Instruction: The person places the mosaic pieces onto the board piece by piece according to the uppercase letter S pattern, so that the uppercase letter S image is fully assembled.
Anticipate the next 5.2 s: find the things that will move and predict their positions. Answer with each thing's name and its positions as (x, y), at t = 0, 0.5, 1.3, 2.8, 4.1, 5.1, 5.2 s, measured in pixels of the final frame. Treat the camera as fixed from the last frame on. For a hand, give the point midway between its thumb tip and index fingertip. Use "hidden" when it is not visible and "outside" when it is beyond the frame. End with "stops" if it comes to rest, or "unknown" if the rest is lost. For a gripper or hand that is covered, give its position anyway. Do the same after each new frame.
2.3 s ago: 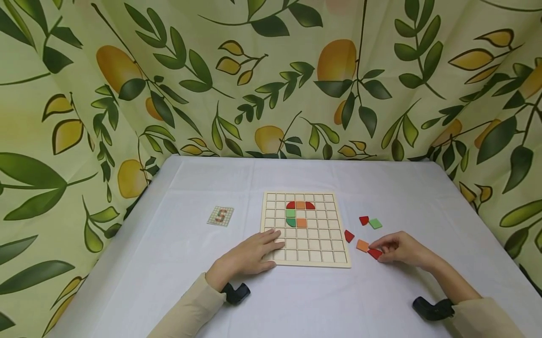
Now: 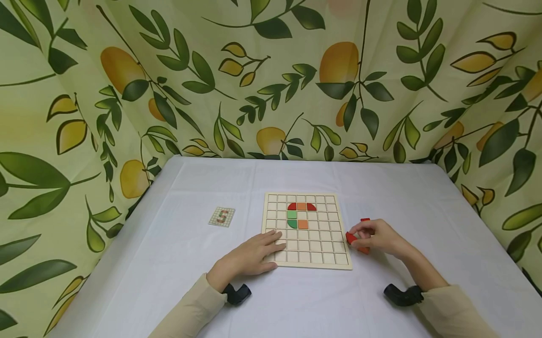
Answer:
red quarter-circle mosaic piece: (351, 238) (342, 234) (334, 229) (315, 226) stops
right hand: (355, 243) (346, 239) (337, 232) (318, 229) (315, 227) (319, 228) (320, 229)

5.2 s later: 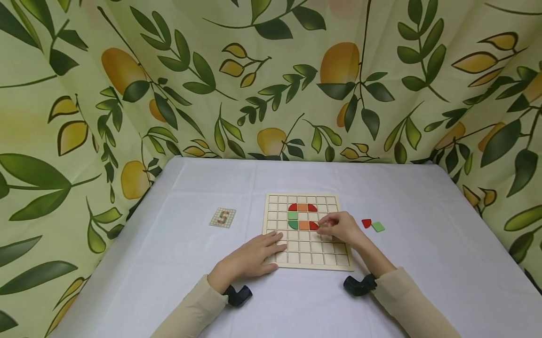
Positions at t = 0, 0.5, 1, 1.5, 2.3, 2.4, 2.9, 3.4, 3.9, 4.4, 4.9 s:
right hand: (321, 229) (333, 232) (347, 233) (358, 235) (379, 229) (382, 229) (384, 229) (386, 231) (386, 230) (383, 230) (379, 231)

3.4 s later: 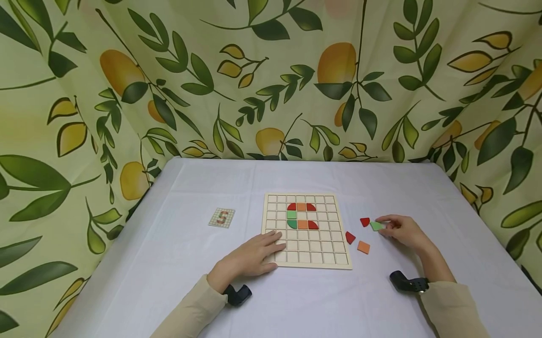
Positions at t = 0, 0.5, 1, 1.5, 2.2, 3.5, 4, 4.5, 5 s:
light green square mosaic piece: (377, 226) (377, 226) (374, 225) (370, 225) (358, 226) (336, 233) (329, 233) (322, 234) (317, 235)
right hand: (384, 229) (384, 229) (381, 229) (377, 229) (365, 230) (341, 237) (334, 237) (327, 238) (322, 238)

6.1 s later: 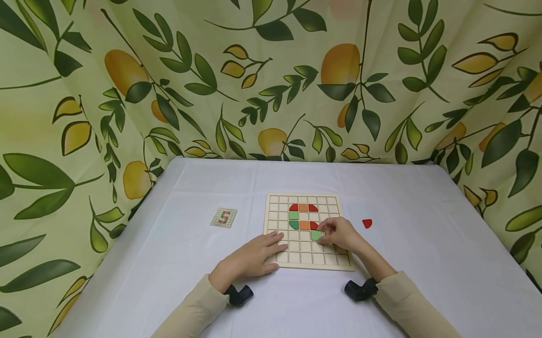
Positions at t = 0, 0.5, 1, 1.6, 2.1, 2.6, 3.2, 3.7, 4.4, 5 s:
right hand: (321, 239) (322, 238) (331, 235) (347, 232) (360, 230) (369, 227) (371, 225) (371, 226) (370, 226) (364, 229)

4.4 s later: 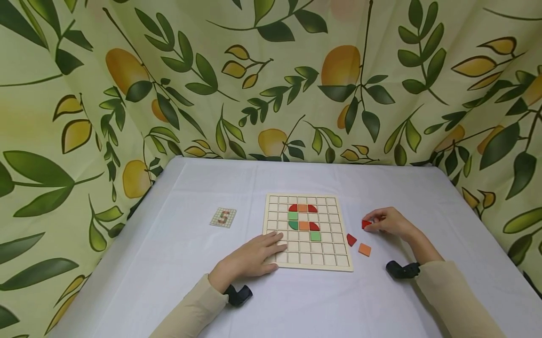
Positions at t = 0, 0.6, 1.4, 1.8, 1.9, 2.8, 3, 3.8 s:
red quarter-circle mosaic piece: (366, 223) (360, 227) (353, 232) (349, 234) (348, 236) (340, 241) (338, 241) (330, 246)
right hand: (369, 227) (363, 230) (355, 236) (351, 238) (350, 239) (340, 244) (339, 245) (332, 249)

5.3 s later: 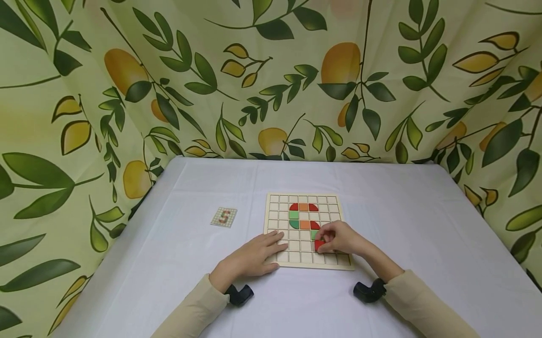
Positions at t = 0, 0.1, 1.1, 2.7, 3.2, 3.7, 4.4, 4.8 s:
right hand: (321, 249) (320, 250) (319, 250) (338, 245) (349, 247) (358, 250) (371, 253) (373, 255)

